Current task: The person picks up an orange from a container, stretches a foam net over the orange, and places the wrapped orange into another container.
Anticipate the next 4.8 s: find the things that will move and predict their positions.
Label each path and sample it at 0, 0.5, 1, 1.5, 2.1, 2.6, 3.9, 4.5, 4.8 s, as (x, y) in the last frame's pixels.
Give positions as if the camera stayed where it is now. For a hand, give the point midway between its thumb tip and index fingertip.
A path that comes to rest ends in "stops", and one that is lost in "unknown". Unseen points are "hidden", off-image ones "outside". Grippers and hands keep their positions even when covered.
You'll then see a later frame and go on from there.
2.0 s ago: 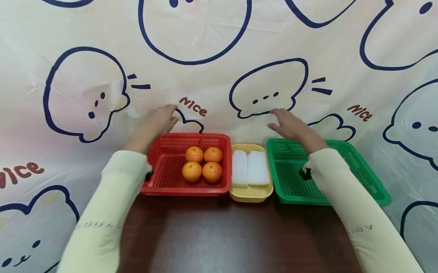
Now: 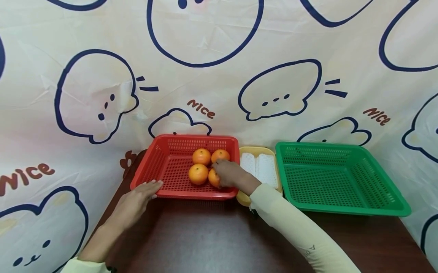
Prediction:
orange: (216, 177) (219, 162) (234, 155) (245, 157) (254, 176) (258, 196) (256, 222) stops
left hand: (154, 190) (172, 179) (221, 152) (239, 153) (247, 174) (252, 193) (251, 218) stops
right hand: (211, 176) (213, 162) (227, 153) (241, 156) (250, 175) (255, 196) (253, 221) stops

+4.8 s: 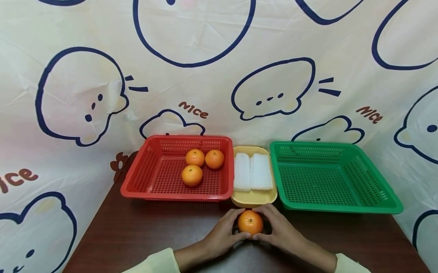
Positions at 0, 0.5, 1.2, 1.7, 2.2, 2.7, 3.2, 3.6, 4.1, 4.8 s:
white foam net: (242, 171) (242, 171) (242, 171) (242, 171) (239, 172) (239, 170) (241, 165) (246, 160) (251, 169) (252, 186)
right hand: (246, 223) (247, 224) (241, 177) (241, 163) (239, 167) (238, 163) (242, 155) (246, 153) (250, 163) (252, 179)

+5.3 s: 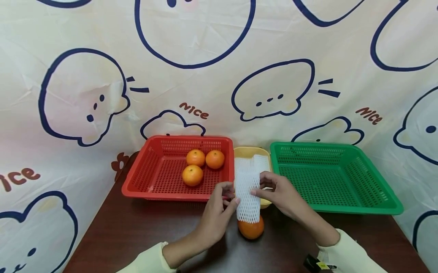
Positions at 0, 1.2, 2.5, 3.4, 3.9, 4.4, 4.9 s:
white foam net: (248, 194) (247, 190) (252, 186) (247, 178) (250, 178) (250, 183) (255, 189)
left hand: (233, 191) (239, 179) (247, 176) (243, 182) (242, 186) (225, 164) (232, 180)
right hand: (248, 188) (247, 183) (248, 187) (249, 179) (254, 172) (260, 178) (272, 168)

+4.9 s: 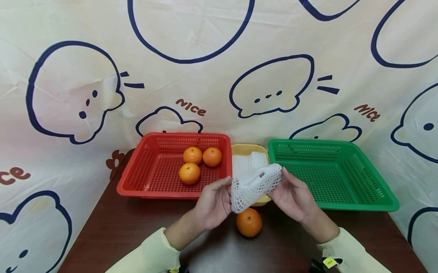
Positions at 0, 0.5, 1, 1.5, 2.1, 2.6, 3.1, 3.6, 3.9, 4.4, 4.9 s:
orange: (249, 222) (249, 222) (249, 222) (249, 222) (251, 224) (252, 223) (251, 222) (249, 221) (246, 218) (246, 213) (254, 205)
white foam net: (254, 187) (249, 205) (248, 221) (250, 221) (251, 224) (251, 224) (251, 223) (247, 223) (245, 221) (245, 217) (254, 212)
left hand: (230, 179) (229, 190) (229, 211) (230, 209) (233, 213) (234, 211) (234, 211) (235, 208) (235, 207) (232, 202) (233, 209)
right hand: (271, 167) (259, 197) (256, 210) (256, 212) (255, 210) (255, 210) (253, 210) (255, 212) (253, 215) (240, 213) (249, 205)

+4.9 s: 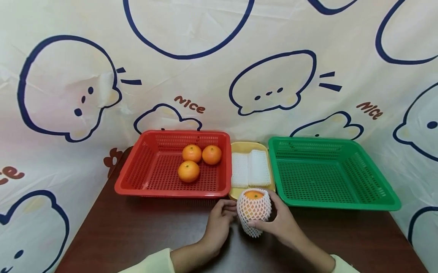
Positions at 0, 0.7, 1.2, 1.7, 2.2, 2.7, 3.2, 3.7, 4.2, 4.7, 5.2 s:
orange: (254, 206) (256, 200) (270, 188) (293, 151) (292, 157) (288, 160) stops
white foam net: (254, 212) (256, 204) (270, 190) (292, 152) (291, 158) (288, 161) (289, 161) (288, 161) (294, 162) stops
left hand: (232, 208) (246, 198) (249, 193) (288, 199) (291, 203) (290, 203) (291, 203) (292, 201) (231, 180) (151, 188) (136, 192)
right hand: (248, 204) (252, 200) (264, 187) (289, 151) (287, 158) (284, 161) (282, 160) (283, 160) (267, 153) (211, 169) (180, 169)

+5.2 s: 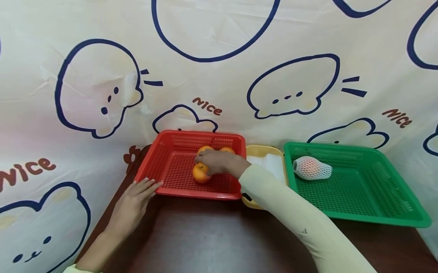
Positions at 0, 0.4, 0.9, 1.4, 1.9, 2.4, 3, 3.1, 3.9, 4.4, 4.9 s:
orange: (201, 173) (202, 173) (199, 176) (198, 177) (201, 168) (205, 162) (228, 166) (234, 170) (264, 213) (263, 231) (262, 232)
left hand: (153, 189) (152, 190) (153, 190) (153, 190) (153, 185) (194, 165) (220, 167) (226, 171) (260, 213) (258, 228) (257, 230)
right hand: (195, 169) (197, 172) (191, 180) (190, 179) (192, 169) (197, 162) (222, 164) (229, 169) (261, 212) (259, 230) (258, 230)

